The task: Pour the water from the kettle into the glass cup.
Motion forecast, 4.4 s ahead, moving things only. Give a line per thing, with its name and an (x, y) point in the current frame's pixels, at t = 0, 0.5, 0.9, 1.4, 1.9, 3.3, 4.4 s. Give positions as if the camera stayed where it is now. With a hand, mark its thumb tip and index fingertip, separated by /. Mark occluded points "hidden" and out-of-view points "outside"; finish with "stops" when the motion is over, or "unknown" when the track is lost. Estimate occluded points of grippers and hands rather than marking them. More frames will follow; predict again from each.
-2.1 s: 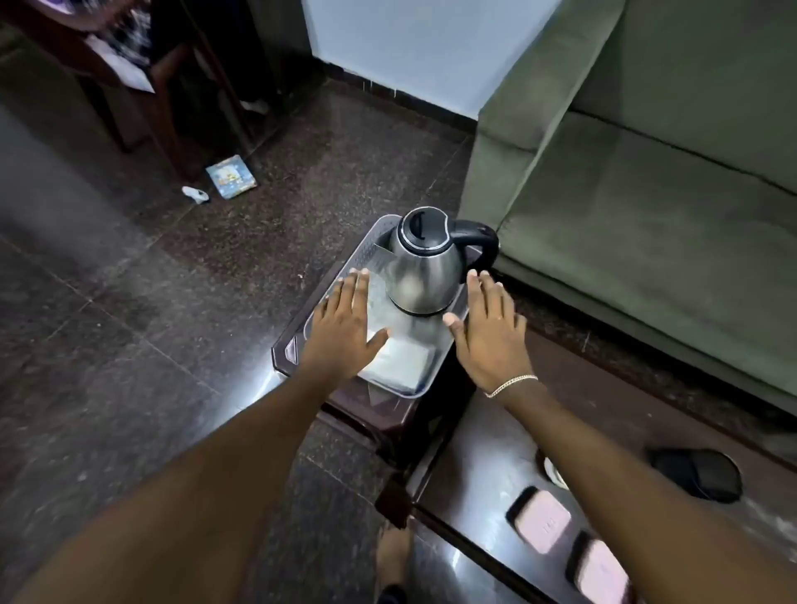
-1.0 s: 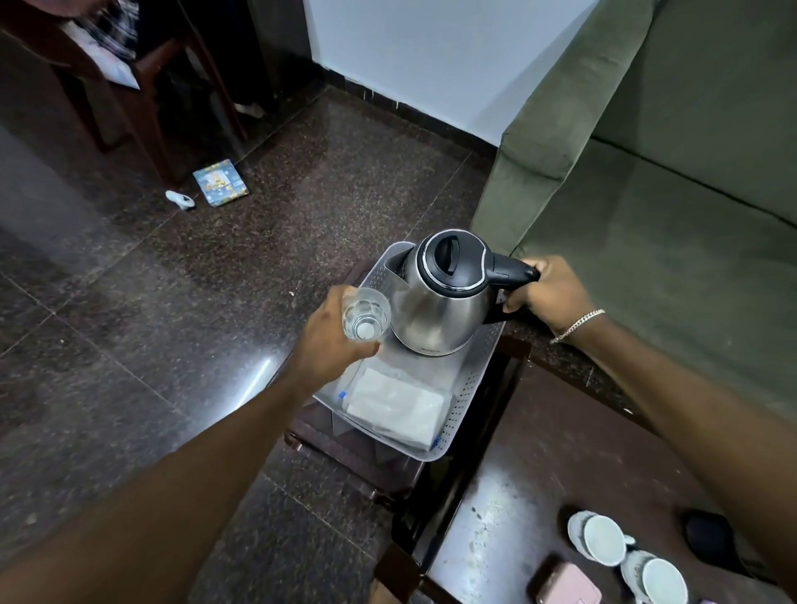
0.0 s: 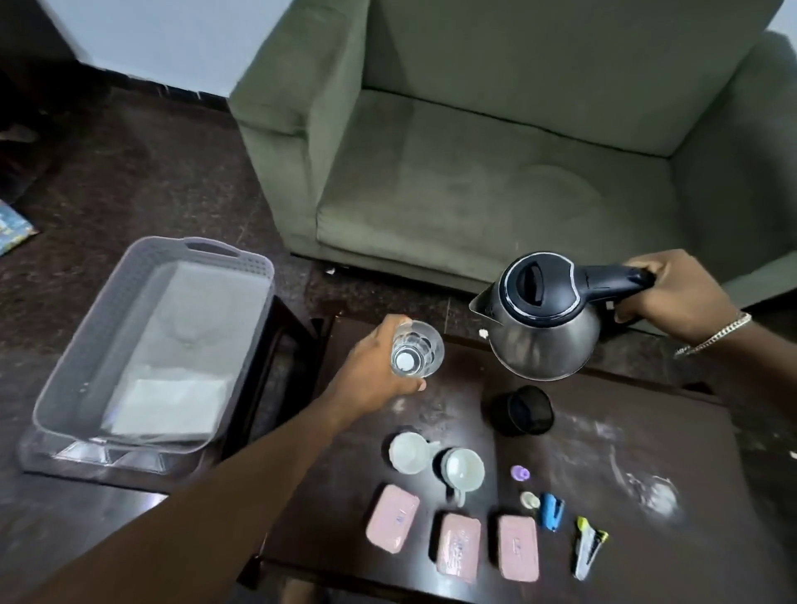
steel kettle with black handle: (545, 315) (558, 334) (541, 342) (543, 363) (543, 363) (549, 364) (555, 368)
clear drinking glass: (415, 350) (454, 379) (453, 381) (453, 388) (450, 388) stops
left hand: (427, 387)/(411, 326) (463, 412)/(449, 360) (461, 413)/(450, 363) (462, 422)/(450, 373) (458, 423)/(446, 372) (454, 424)/(438, 369) (458, 426)/(426, 354)
right hand: (625, 319)/(617, 300) (594, 309)/(606, 305) (577, 314)/(579, 310) (564, 332)/(562, 326) (554, 332)/(554, 326) (551, 333)/(553, 325) (574, 329)/(580, 329)

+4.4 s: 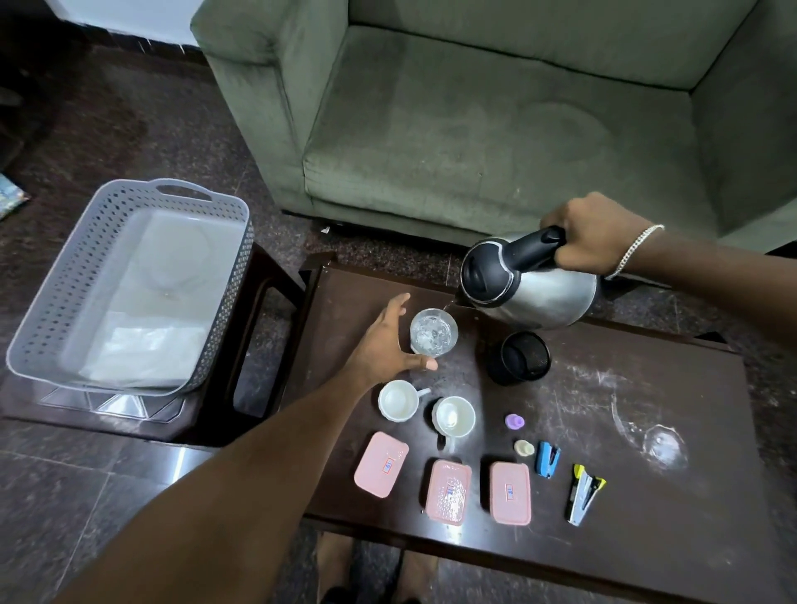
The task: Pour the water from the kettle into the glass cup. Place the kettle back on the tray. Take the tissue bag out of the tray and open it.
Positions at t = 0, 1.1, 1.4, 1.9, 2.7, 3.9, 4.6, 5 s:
steel kettle with black handle: (527, 280) (92, 175) (110, 203) (134, 223) stops
clear bag with blue zipper: (143, 352) (143, 352) (143, 352) (155, 352) (74, 334) (91, 301) (246, 337) (438, 387)
white folded tissue: (144, 355) (144, 355) (144, 355) (156, 351) (74, 334) (125, 272) hidden hidden
left hand: (439, 368)/(407, 296) (92, 346)/(73, 309) (115, 352)/(98, 309) (129, 362)/(98, 301) (74, 321)/(54, 304) (67, 326)/(67, 321) (294, 259)/(269, 293) (447, 333)/(446, 346)
right hand: (561, 253)/(567, 251) (140, 157)/(127, 143) (162, 196)/(143, 181) (172, 220)/(164, 200) (99, 371)/(105, 329) (170, 272)/(147, 264) (231, 319)/(264, 312) (447, 371)/(444, 367)

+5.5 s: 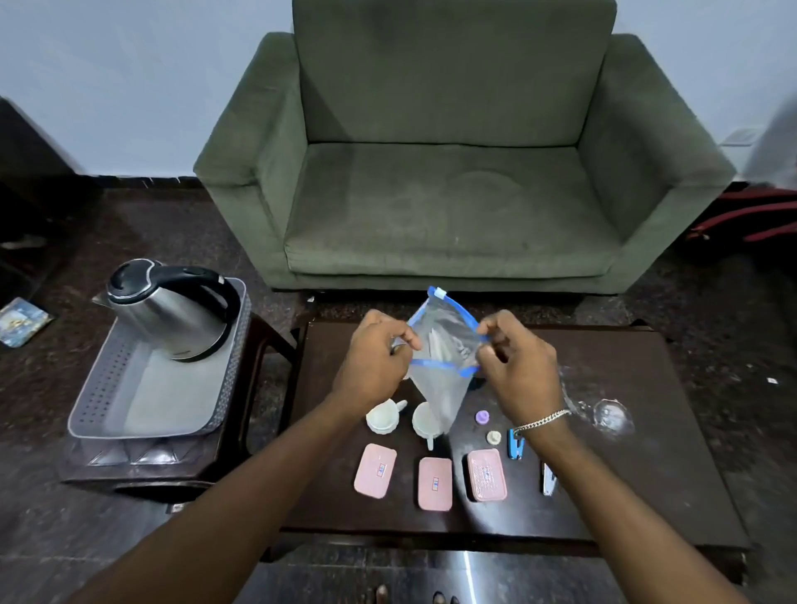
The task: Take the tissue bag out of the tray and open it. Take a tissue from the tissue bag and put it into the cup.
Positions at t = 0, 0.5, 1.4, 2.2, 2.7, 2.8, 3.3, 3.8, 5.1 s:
clear bag with blue zipper: (442, 359) (433, 396) (478, 365) (470, 388) (433, 341) (428, 341) (433, 347) (421, 382) (417, 384)
white folded tissue: hidden hidden hidden (433, 388) (424, 340) (427, 337) (437, 340) (517, 273) (481, 356)
left hand: (397, 352)/(419, 344) (417, 379)/(441, 330) (471, 426)/(502, 365) (409, 353)/(412, 358) (448, 330)/(426, 305) (451, 339)/(431, 315) (399, 342)/(402, 329) (389, 354)/(411, 331) (393, 353)/(415, 342)
right hand: (485, 353)/(479, 341) (450, 370)/(437, 362) (474, 383)/(472, 375) (414, 367)/(429, 350) (437, 351)/(430, 349) (435, 355)/(427, 362) (426, 343)/(439, 354) (518, 268)/(528, 258) (475, 369)/(494, 351)

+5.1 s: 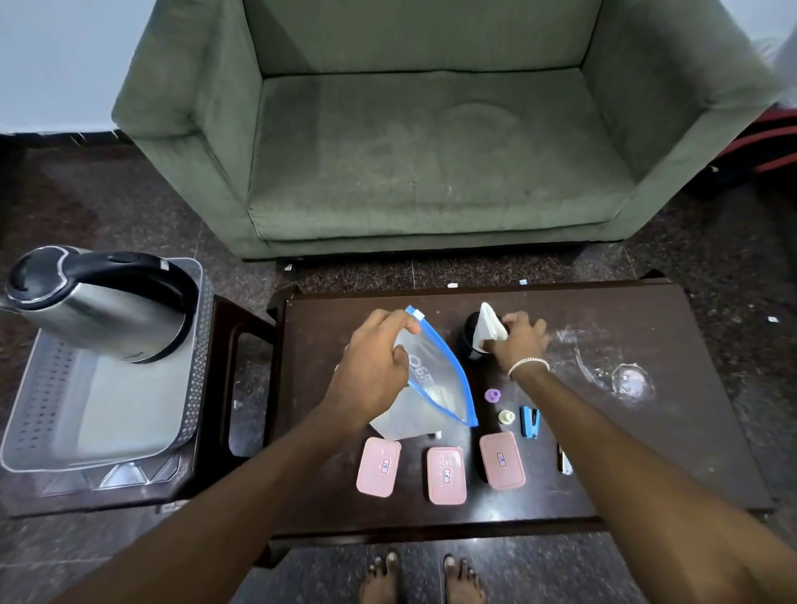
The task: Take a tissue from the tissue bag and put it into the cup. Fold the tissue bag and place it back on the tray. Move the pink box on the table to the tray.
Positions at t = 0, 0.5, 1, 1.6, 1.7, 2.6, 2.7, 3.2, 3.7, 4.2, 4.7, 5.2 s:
clear bag with blue zipper: (425, 384) (428, 351) (458, 345) (482, 329) (485, 322) (401, 351) (338, 353) (99, 380) (116, 421) (111, 426) (122, 432) (122, 432)
left hand: (392, 347)/(419, 331) (391, 337)/(401, 316) (414, 326)/(363, 267) (437, 355)/(417, 307) (432, 345)/(400, 279) (338, 322)/(318, 322) (276, 334)/(252, 323) (67, 421)/(55, 364) (86, 447)/(86, 402) (72, 445)/(88, 419) (143, 405)/(123, 343) (365, 425)/(344, 343)
right hand: (485, 346)/(505, 323) (463, 404)/(469, 361) (515, 332)/(532, 325) (532, 331)/(566, 248) (532, 327)/(545, 265) (459, 305)/(457, 304) (403, 312)/(398, 273) (154, 391)/(146, 352) (161, 414)/(156, 409) (141, 423)/(139, 405) (164, 389)/(163, 342) (411, 394)/(422, 335)

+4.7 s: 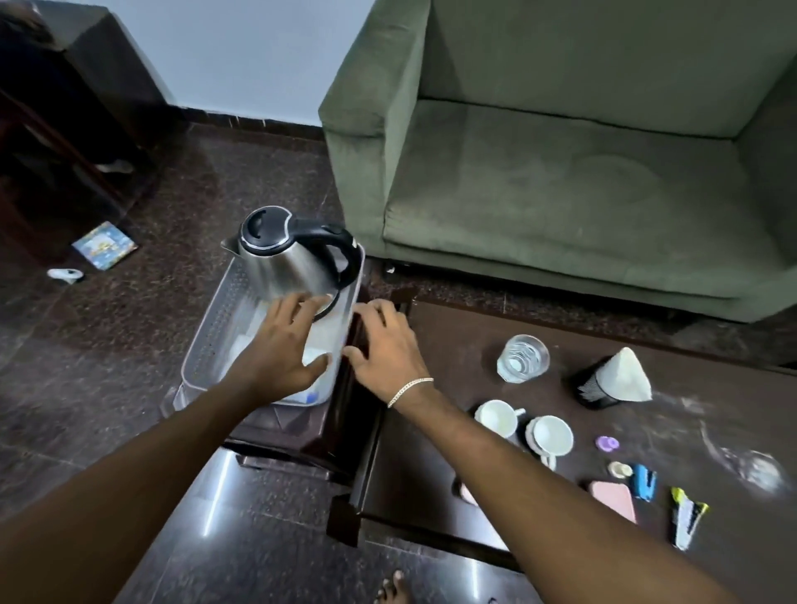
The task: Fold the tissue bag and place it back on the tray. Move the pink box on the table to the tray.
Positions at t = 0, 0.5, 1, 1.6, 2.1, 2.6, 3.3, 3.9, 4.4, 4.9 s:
pink box: (467, 494) (467, 494) (467, 494) (467, 494) (467, 494) (467, 494) (467, 494) (467, 494) (489, 483) (489, 488)
pink box: (593, 528) (593, 528) (593, 528) (572, 519) (453, 401) (267, 354) (273, 365) stops
pink box: (613, 501) (613, 501) (613, 501) (617, 518) (506, 414) (307, 353) (301, 371) (313, 373) stops
yellow and silver stapler: (685, 517) (685, 517) (685, 517) (685, 517) (685, 517) (685, 517) (685, 517) (685, 517) (685, 517) (687, 549)
left hand: (329, 360)/(326, 301) (527, 437)/(518, 354) (580, 505)/(557, 467) (558, 526)/(535, 520) (426, 414)/(418, 418) (252, 363)/(237, 367) (263, 385)/(247, 369) (473, 469)/(451, 453) (477, 502)/(466, 494) (468, 502)/(462, 501)
right hand: (350, 351)/(357, 309) (576, 421)/(596, 367) (644, 513)/(659, 491) (630, 540)/(648, 549) (523, 441)/(530, 450) (321, 369)/(327, 356) (317, 372)/(313, 358) (533, 478)/(537, 482) (628, 510)/(643, 511) (674, 555)/(686, 552)

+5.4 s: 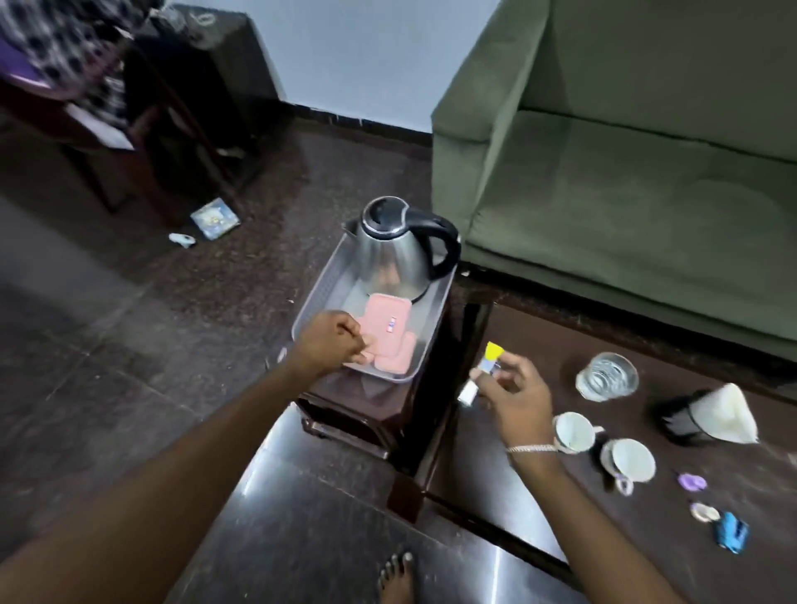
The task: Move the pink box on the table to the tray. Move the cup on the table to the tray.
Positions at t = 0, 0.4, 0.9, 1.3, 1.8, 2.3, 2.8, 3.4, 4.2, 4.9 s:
pink box: (385, 324) (306, 314) (323, 329) stops
yellow and silver stapler: (481, 374) (360, 321) (348, 334) stops
white cup: (573, 432) (573, 432) (573, 432) (573, 432) (573, 432) (576, 428) (518, 362) (338, 280) (342, 281) (346, 283)
white cup: (628, 461) (628, 461) (628, 461) (628, 461) (628, 461) (616, 451) (564, 378) (396, 285) (394, 293) (405, 292)
left hand: (361, 349)/(353, 345) (283, 321)/(279, 323) (297, 318)/(305, 313) (314, 316)/(307, 307) (539, 393)/(515, 379) (572, 456)/(581, 408) (529, 384)/(516, 338) (355, 294)/(333, 279) (360, 300)/(334, 291) (453, 329)/(443, 306)
right hand: (473, 377)/(489, 361) (350, 321)/(360, 313) (333, 338)/(356, 325) (340, 341)/(358, 319) (565, 405)/(569, 400) (604, 473)/(612, 426) (546, 397)/(562, 354) (389, 299)/(409, 279) (384, 307)/(411, 296) (472, 343)/(487, 330)

